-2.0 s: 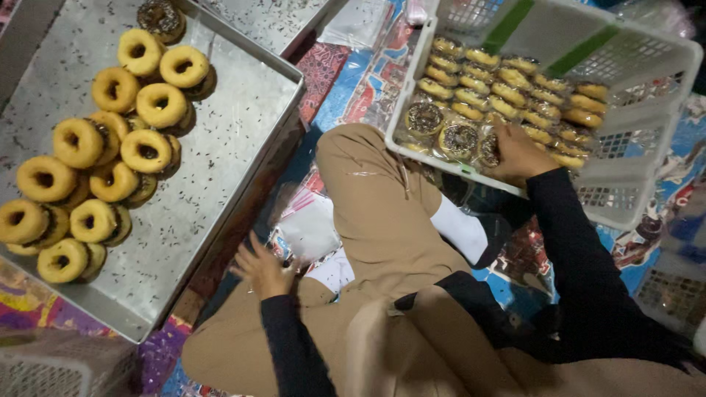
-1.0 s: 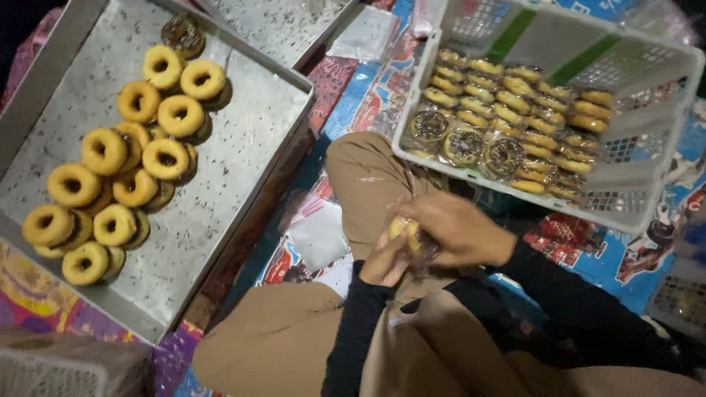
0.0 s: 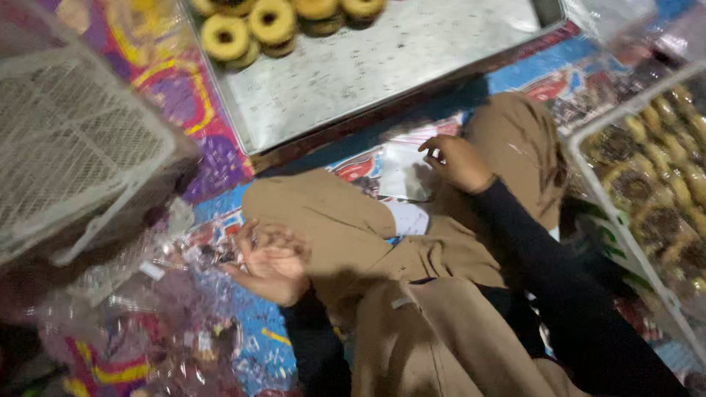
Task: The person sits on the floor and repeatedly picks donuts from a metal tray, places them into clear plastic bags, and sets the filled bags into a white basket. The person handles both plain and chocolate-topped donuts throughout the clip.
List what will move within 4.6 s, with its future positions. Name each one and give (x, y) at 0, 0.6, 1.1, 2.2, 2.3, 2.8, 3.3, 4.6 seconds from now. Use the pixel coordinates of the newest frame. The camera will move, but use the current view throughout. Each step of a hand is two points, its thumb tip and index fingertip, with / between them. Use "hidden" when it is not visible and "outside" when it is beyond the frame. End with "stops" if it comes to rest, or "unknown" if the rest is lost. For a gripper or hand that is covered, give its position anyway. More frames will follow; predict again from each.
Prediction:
bagged chocolate sprinkle donut: (688, 248) outside stops
golden donut with chocolate top: outside outside outside (343, 172) (372, 179) (417, 194) (350, 253) (332, 208)
clear plastic bag: hidden (408, 171) (307, 137) (329, 218) (351, 230) (396, 277) (312, 326) (326, 209)
left hand: (269, 253)/(254, 227) (416, 146)/(417, 153) (286, 126)/(280, 120) (335, 188)/(297, 152) (361, 193)/(337, 154) (408, 241)/(394, 240) (330, 242)/(316, 232) (319, 207)/(312, 215)
right hand: (426, 160)/(423, 151) (422, 166)/(408, 161) (391, 11)/outside (376, 220)/(365, 192) (392, 196)/(392, 184) (425, 226)/(420, 212) (509, 160)/(493, 128) (395, 167)/(405, 172)

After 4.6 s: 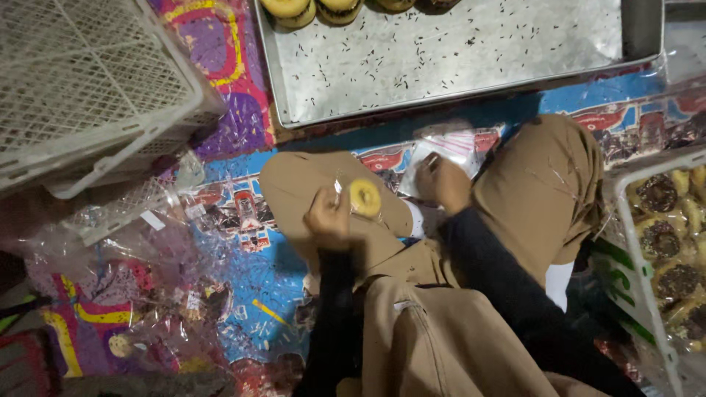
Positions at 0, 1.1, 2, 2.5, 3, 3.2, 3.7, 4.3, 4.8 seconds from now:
golden donut with chocolate top: (364, 198) (380, 167) (380, 167) (380, 167) (380, 167) (380, 167) (380, 167) hidden hidden
golden donut with chocolate top: outside outside (456, 112) (374, 179) (493, 283) (481, 230) (377, 239) (367, 169) (376, 164)
clear plastic bag: (360, 197) (379, 169) (379, 169) (379, 169) (379, 169) (379, 169) (379, 169) hidden hidden
clear plastic bag: (432, 171) (526, 175) (360, 143) (379, 183) (489, 287) (479, 251) (375, 229) (361, 169) (372, 161)
left hand: (344, 193)/(335, 199) (465, 199)/(435, 141) (312, 143)/(326, 128) (372, 179)/(345, 133) (446, 233)/(444, 220) (463, 262)/(456, 254) (348, 172)/(344, 163) (347, 172)/(338, 177) (433, 167)/(416, 150)
right hand: (424, 171)/(432, 177) (468, 177)/(500, 124) (462, 137)/(483, 96) (411, 214)/(418, 181) (524, 232)/(514, 206) (477, 254)/(479, 242) (456, 207)/(443, 148) (433, 162)/(432, 149) (440, 165)/(443, 165)

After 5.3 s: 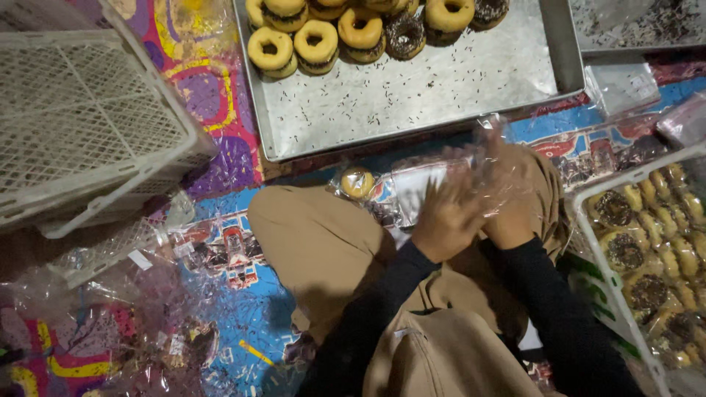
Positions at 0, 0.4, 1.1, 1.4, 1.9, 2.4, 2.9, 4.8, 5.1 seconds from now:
chocolate sprinkle donut: (489, 10) (481, 2) (365, 182) (394, 197) (438, 232) (420, 234) (363, 218) (360, 197) (360, 197)
golden donut with chocolate top: outside outside outside outside outside outside hidden hidden (336, 28)
clear plastic bag: (485, 176) (344, 166) (364, 184) (391, 193) (435, 239) (427, 238) (360, 211) (352, 196) (352, 196)
clear plastic bag: hidden hidden hidden hidden hidden hidden hidden (297, 206) (289, 185)
left hand: (485, 215)/(491, 188) (306, 153)/(315, 144) (342, 179)/(326, 130) (369, 182)/(346, 152) (433, 237)/(422, 225) (411, 260)/(414, 245) (324, 184)/(329, 186) (262, 205)/(267, 190) (249, 192)/(260, 170)
right hand: (454, 189)/(488, 144) (465, 22)/outside (390, 202)/(395, 162) (418, 184)/(421, 170) (472, 214)/(454, 206) (447, 245)/(445, 234) (386, 204)/(378, 174) unknown

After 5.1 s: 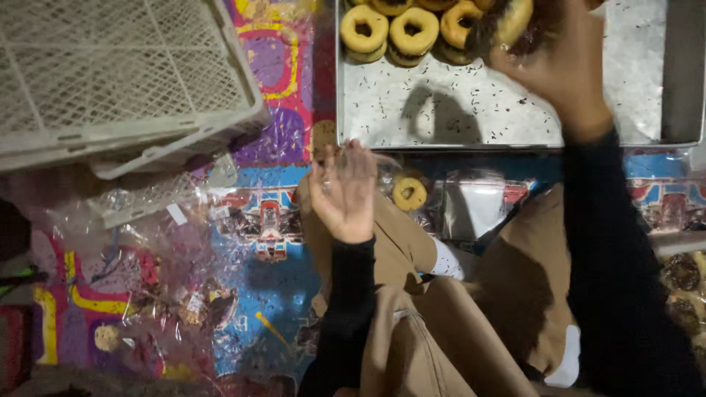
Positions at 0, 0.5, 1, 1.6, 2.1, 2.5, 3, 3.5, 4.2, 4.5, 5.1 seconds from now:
golden donut with chocolate top: (507, 24) (419, 207) (422, 228) (421, 223) (516, 309) (534, 272) (437, 241) (384, 223) (411, 194) stops
clear plastic bag: (355, 171) (404, 196) (409, 209) (424, 222) (511, 295) (518, 272) (439, 227) (377, 222) (413, 194) stops
clear plastic bag: hidden hidden hidden hidden hidden hidden hidden (454, 219) (499, 226) (462, 209) (379, 214)
left hand: (315, 170)/(328, 150) (375, 202)/(392, 173) (385, 206)/(390, 172) (431, 236)/(397, 172) (496, 257)/(486, 242) (510, 302)/(525, 293) (424, 195)/(419, 189) (368, 218)/(360, 223) (506, 216)/(512, 214) (454, 189)/(459, 168) (360, 195)/(364, 191)
right hand: (476, 97)/(529, 14) (440, 237)/(461, 198) (442, 256)/(459, 216) (484, 261)/(517, 234) (558, 273)/(568, 223) (521, 284)/(529, 272) (481, 230)/(480, 205) (440, 214)/(444, 210) (503, 234)/(499, 223) (468, 270)/(455, 243) (698, 41)/(690, 36)

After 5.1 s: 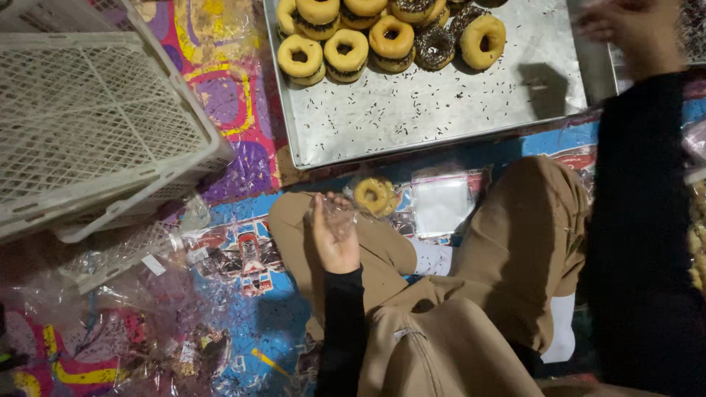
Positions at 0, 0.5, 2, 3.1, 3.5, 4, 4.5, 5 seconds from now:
golden donut with chocolate top: (373, 195) (373, 195) (373, 195) (373, 195) (373, 195) (373, 195) (360, 203) (498, 292)
golden donut with chocolate top: (483, 41) (484, 38) (412, 243) (432, 341) (361, 211) (416, 251) (466, 243) (543, 305)
clear plastic bag: (338, 217) (350, 221) (413, 236) (423, 338) (361, 218) (397, 243) (463, 245) (541, 303)
left hand: (316, 202)/(320, 198) (319, 208)/(327, 200) (381, 216)/(359, 176) (400, 296)/(395, 287) (337, 223)/(330, 221) (365, 228)/(354, 212) (365, 219)/(364, 185) (489, 257)/(505, 259)
right hand: (593, 15)/(586, 12) (467, 46)/(504, 35) (426, 233)/(429, 225) (574, 186)/(589, 178) (380, 207)/(382, 210) (410, 258)/(408, 229) (446, 243)/(454, 215) (513, 323)/(550, 262)

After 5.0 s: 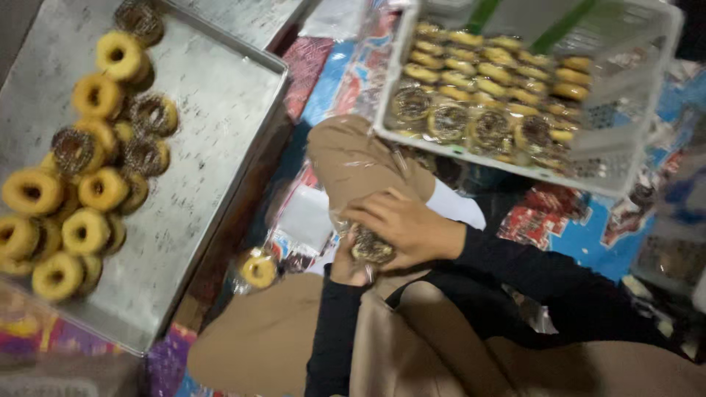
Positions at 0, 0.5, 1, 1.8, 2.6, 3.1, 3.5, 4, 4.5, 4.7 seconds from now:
golden donut with chocolate top: hidden hidden hidden (262, 271) (262, 271) (262, 271) (249, 269) (200, 320) stops
chocolate sprinkle donut: (259, 270) (259, 270) (276, 266) (308, 254) (425, 109) (401, 68) (383, 93) (352, 137) stops
golden donut with chocolate top: (367, 251) (573, 160) (560, 147) hidden hidden hidden hidden hidden hidden hidden
golden donut with chocolate top: (373, 245) (575, 153) (562, 141) (577, 166) (577, 166) hidden hidden hidden hidden hidden
clear plastic bag: hidden hidden hidden (261, 273) (261, 273) (261, 273) (255, 267) (225, 296) (225, 296) hidden
clear plastic bag: (256, 271) (256, 271) (276, 266) (308, 254) (423, 109) (401, 117) (381, 125) (352, 137) stops
clear plastic bag: (371, 245) (575, 153) (562, 141) (577, 166) (577, 166) hidden hidden hidden hidden hidden
clear plastic bag: hidden hidden hidden hidden hidden hidden (267, 242) (302, 232) (273, 232) (213, 313)
left hand: (348, 229)/(369, 211) (322, 231)/(312, 218) (299, 276)/(261, 244) (325, 260)/(307, 236) (327, 254)/(342, 222) (274, 302)/(263, 299) (269, 272)/(252, 256) (279, 241)/(253, 240) (285, 293)/(239, 268) (179, 330)/(173, 319)
right hand: (378, 273)/(348, 213) (572, 174)/(579, 129) (547, 140)/(552, 108) (407, 230)/(375, 194) (424, 137)/(433, 97) (406, 96)/(385, 45) (286, 214)/(272, 201) (303, 218)/(302, 214) (287, 270)/(245, 239) (223, 222)/(208, 219)

